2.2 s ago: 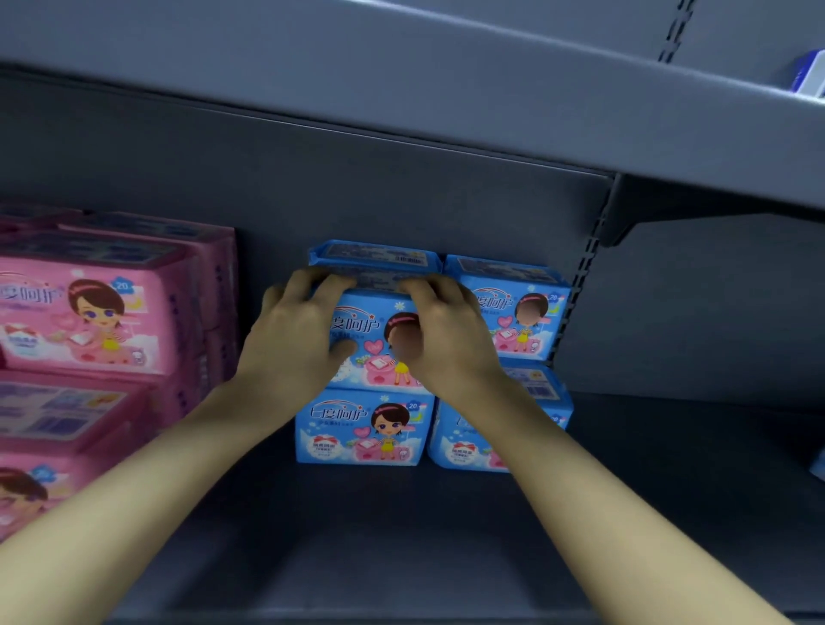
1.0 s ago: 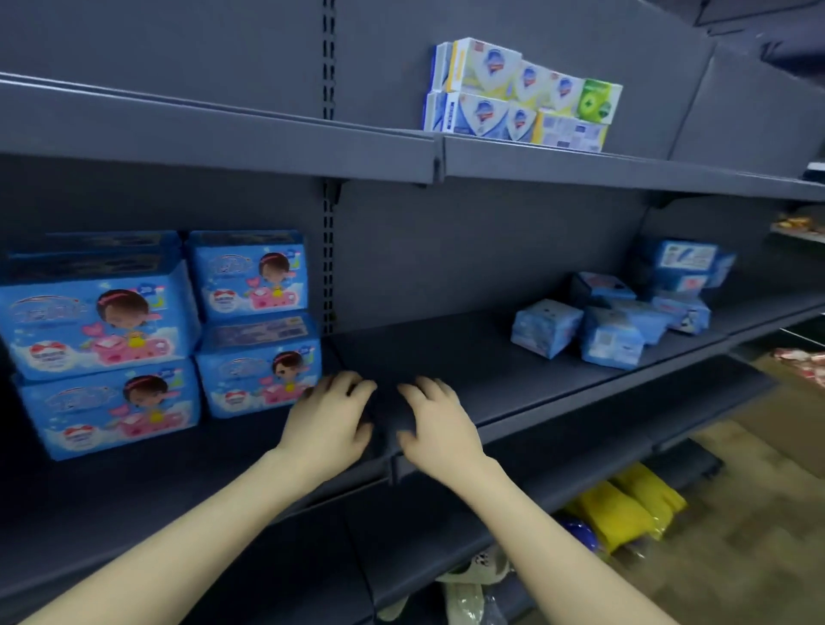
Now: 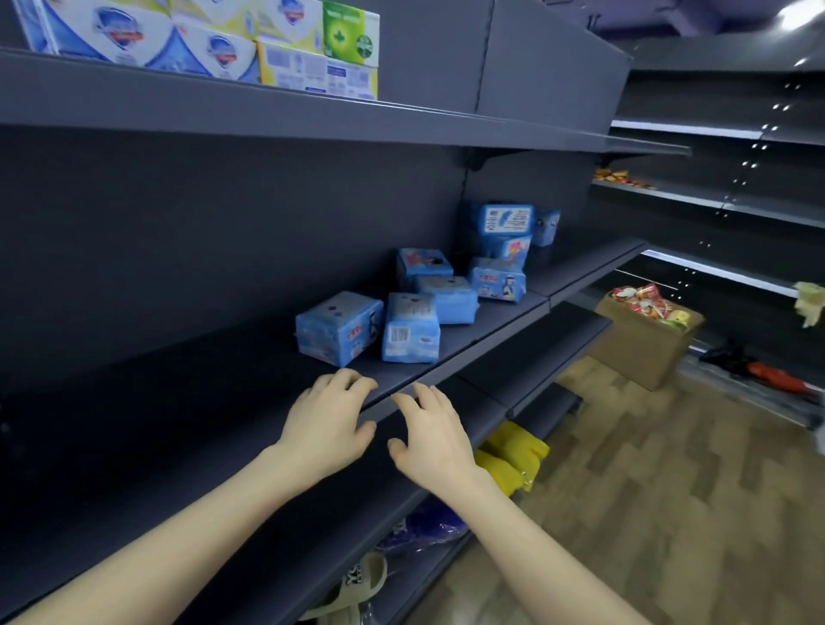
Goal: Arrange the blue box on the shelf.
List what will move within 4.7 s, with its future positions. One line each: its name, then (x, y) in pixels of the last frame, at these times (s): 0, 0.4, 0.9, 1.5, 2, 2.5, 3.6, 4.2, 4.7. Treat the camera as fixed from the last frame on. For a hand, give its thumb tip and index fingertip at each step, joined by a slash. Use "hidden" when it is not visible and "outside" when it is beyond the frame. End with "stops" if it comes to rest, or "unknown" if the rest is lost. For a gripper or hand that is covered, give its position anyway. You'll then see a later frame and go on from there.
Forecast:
blue pack with cartoon girl: (424, 267) (424, 267) (424, 267) (424, 267) (424, 267) (421, 266) (433, 232) (433, 247) (438, 268)
left hand: (380, 410)/(382, 368) (436, 379)/(437, 344) (456, 314)/(456, 287) (439, 284)/(436, 268) (437, 277)/(431, 252) (438, 279)/(414, 267) (451, 250)/(433, 204) (504, 286)/(488, 244) (514, 280)/(497, 253)
right hand: (390, 433)/(394, 384) (441, 403)/(447, 361) (468, 336)/(474, 310) (452, 290)/(453, 272) (450, 279)/(450, 257) (446, 269)/(449, 275) (456, 243)/(462, 230) (470, 228)/(476, 233) (467, 240)/(470, 242)

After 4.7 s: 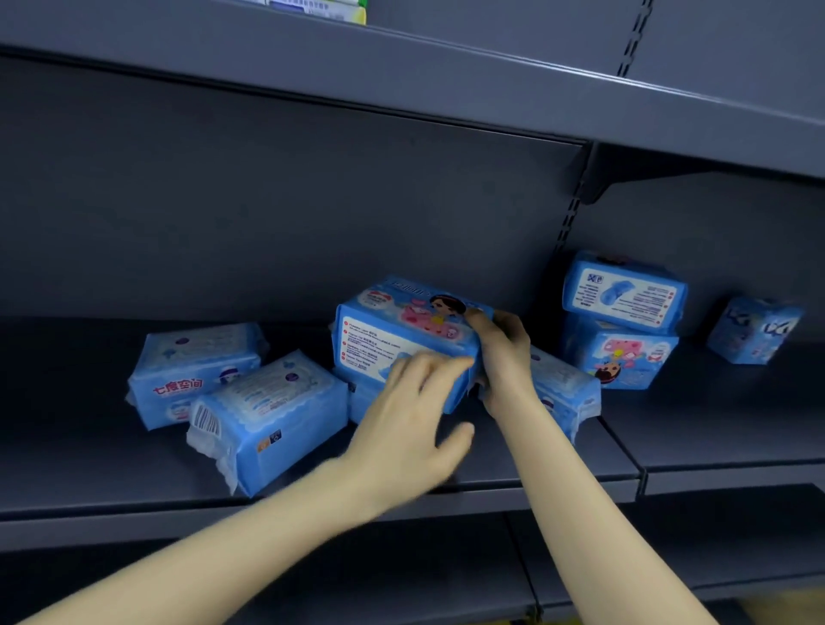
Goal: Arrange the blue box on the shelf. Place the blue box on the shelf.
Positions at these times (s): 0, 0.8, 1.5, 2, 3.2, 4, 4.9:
blue pack with cartoon girl: (410, 338) (408, 341) (404, 324) (404, 325) (248, 430) outside outside
left hand: (472, 420)/(474, 352) (399, 296)/(382, 307) (389, 321)/(370, 251) (400, 334)/(383, 267) (188, 519)/(148, 390) outside outside
right hand: (466, 309)/(474, 313) (449, 301)/(474, 308) (426, 325)/(448, 272) (416, 327)/(441, 276) (246, 500)/(275, 385) outside outside

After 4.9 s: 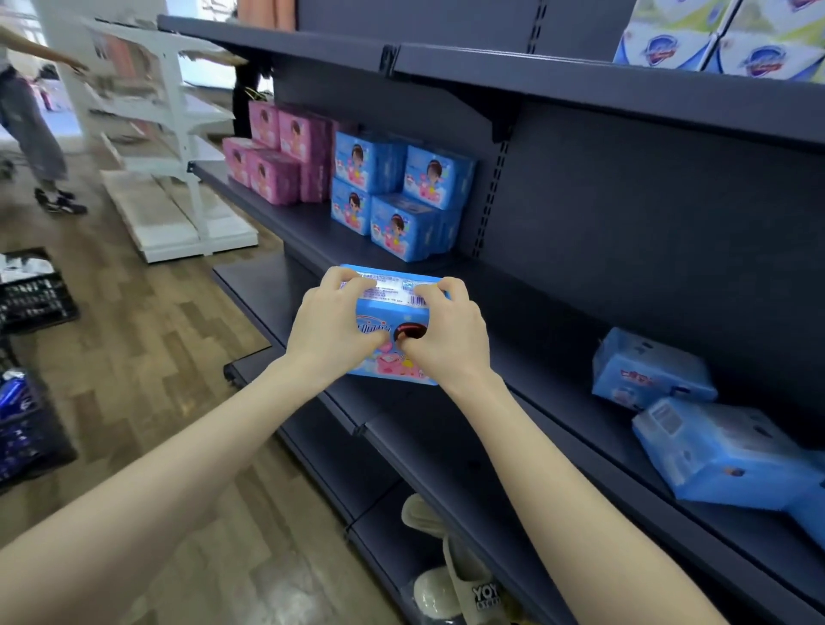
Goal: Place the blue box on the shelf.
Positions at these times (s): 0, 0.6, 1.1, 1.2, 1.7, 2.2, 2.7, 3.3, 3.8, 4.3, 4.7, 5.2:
blue pack with cartoon girl: (393, 323) (331, 307) (259, 263) (248, 256) (245, 233) (324, 201) (378, 179) (395, 175) (396, 176) (401, 174) (401, 174) (390, 171)
left hand: (385, 330)/(369, 277) (326, 309)/(304, 266) (250, 262)/(236, 224) (239, 253)/(227, 217) (236, 230)/(230, 198) (316, 201)/(315, 171) (370, 175)/(378, 153) (393, 175)/(402, 148) (393, 179)/(405, 149) (398, 176)/(410, 149) (398, 178)/(409, 151) (391, 202)/(405, 180)
right hand: (401, 327)/(417, 286) (337, 305)/(347, 274) (259, 260)/(274, 233) (247, 252)/(263, 226) (246, 230)/(263, 206) (329, 200)/(342, 175) (385, 180)/(402, 154) (401, 175)/(417, 155) (405, 185)/(420, 159) (410, 182)/(425, 157) (410, 180)/(425, 157) (410, 186)/(432, 167)

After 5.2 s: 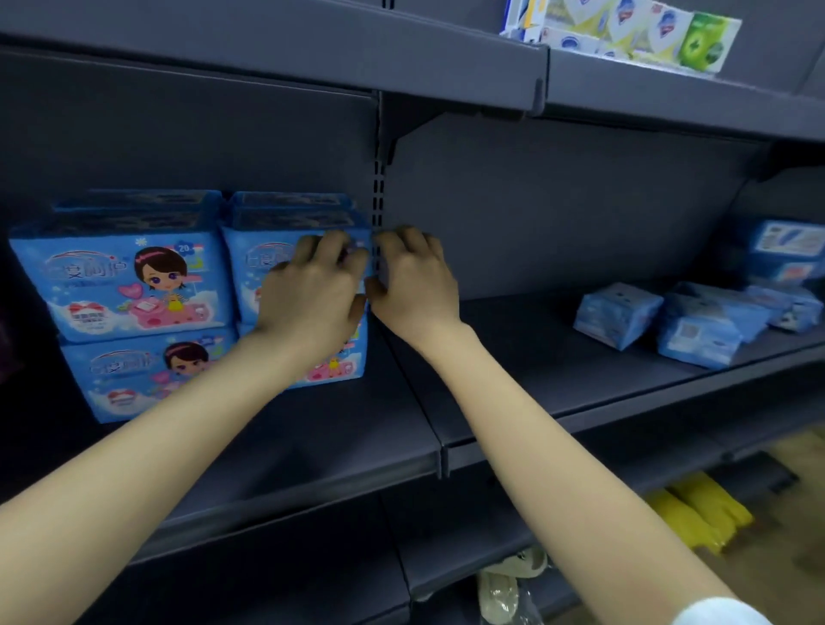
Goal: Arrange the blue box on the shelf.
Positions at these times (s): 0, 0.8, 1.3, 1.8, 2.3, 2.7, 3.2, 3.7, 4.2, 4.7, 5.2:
blue pack with cartoon girl: (784, 237) (784, 237) (784, 237) (784, 237) (784, 237) (784, 237) (784, 237) (784, 237) (784, 237) (788, 236) (805, 233)
left hand: (343, 316)/(343, 270) (633, 406)/(629, 377) (776, 427)/(778, 399) outside outside outside outside/(820, 281) (810, 283)/(792, 264) (778, 269)/(755, 253) (777, 260)/(758, 236) (795, 238)/(781, 231)
right hand: (373, 275)/(378, 231) (659, 414)/(669, 384) (816, 435)/(823, 411) outside outside outside outside outside (820, 275)/(816, 264) (810, 264)/(810, 245) (819, 265)/(824, 252)

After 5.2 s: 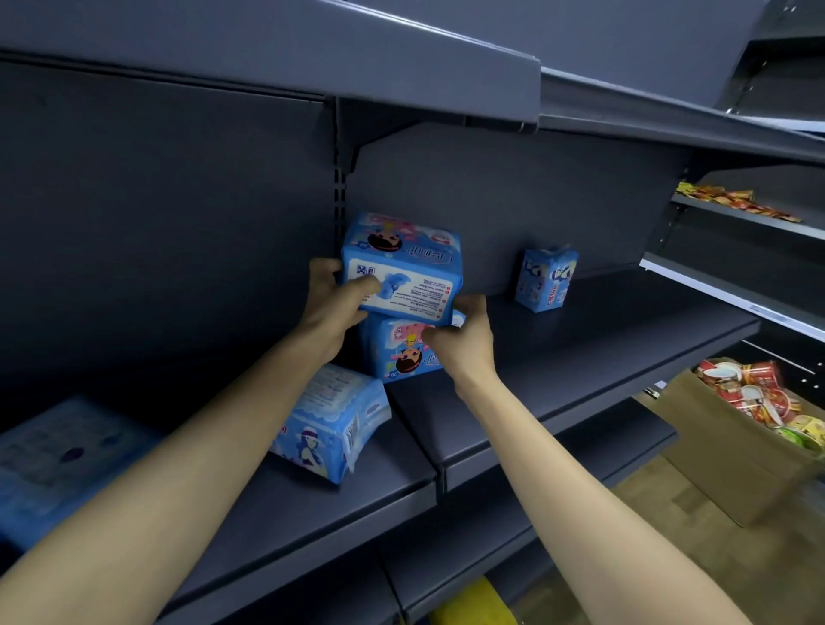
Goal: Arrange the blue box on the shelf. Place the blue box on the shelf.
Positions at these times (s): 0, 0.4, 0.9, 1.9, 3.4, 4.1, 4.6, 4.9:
blue pack with cartoon girl: (402, 268) (404, 270) (411, 287) (409, 295) (283, 370) outside outside hidden
left hand: (379, 280)/(354, 267) (382, 243)/(351, 264) (392, 292)/(343, 232) (418, 346)/(355, 258) (259, 378)/(188, 280) outside unknown
right hand: (428, 327)/(445, 301) (421, 354)/(446, 332) (442, 345)/(456, 321) (388, 328)/(427, 303) (329, 378)/(338, 259) outside outside unknown

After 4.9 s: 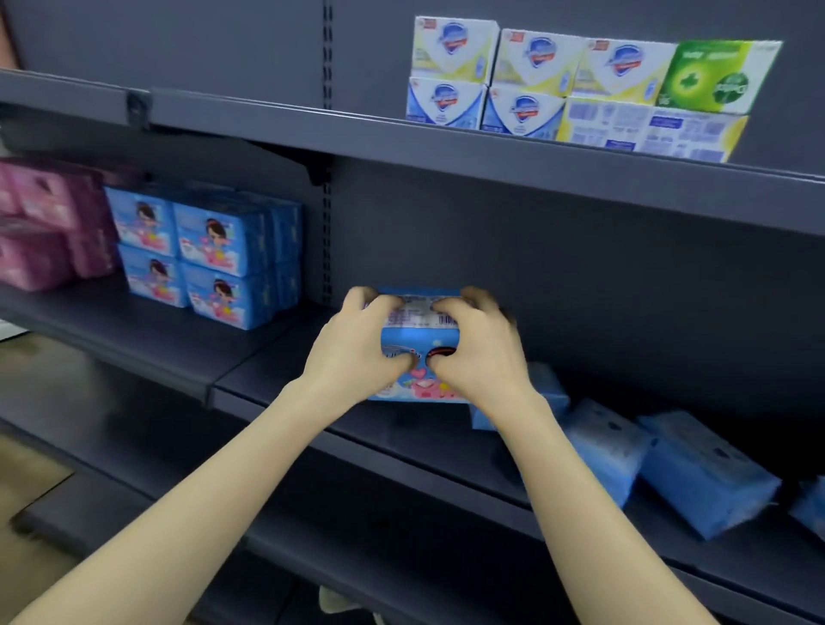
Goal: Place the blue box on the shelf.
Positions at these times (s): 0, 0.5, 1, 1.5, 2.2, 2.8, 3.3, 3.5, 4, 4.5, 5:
blue pack with cartoon girl: (419, 345) (247, 362) (74, 354) (53, 298) (93, 278) (92, 278) (97, 278) (99, 278) (101, 278) (99, 277) (91, 271)
left hand: (414, 353)/(403, 298) (252, 369)/(233, 320) (71, 361)/(43, 318) (49, 300)/(27, 265) (96, 278)/(108, 250) (96, 276)/(120, 252) (100, 275)/(120, 254) (102, 272)/(121, 251) (102, 269)/(120, 248) (101, 272)/(120, 250) (137, 274)/(161, 260)
right hand: (438, 347)/(431, 299) (271, 361)/(266, 319) (90, 350)/(86, 314) (66, 296)/(65, 268) (111, 283)/(131, 256) (114, 283)/(141, 259) (137, 288)/(147, 259) (139, 286)/(150, 258) (138, 286)/(151, 258) (136, 285)/(147, 258) (181, 296)/(204, 281)

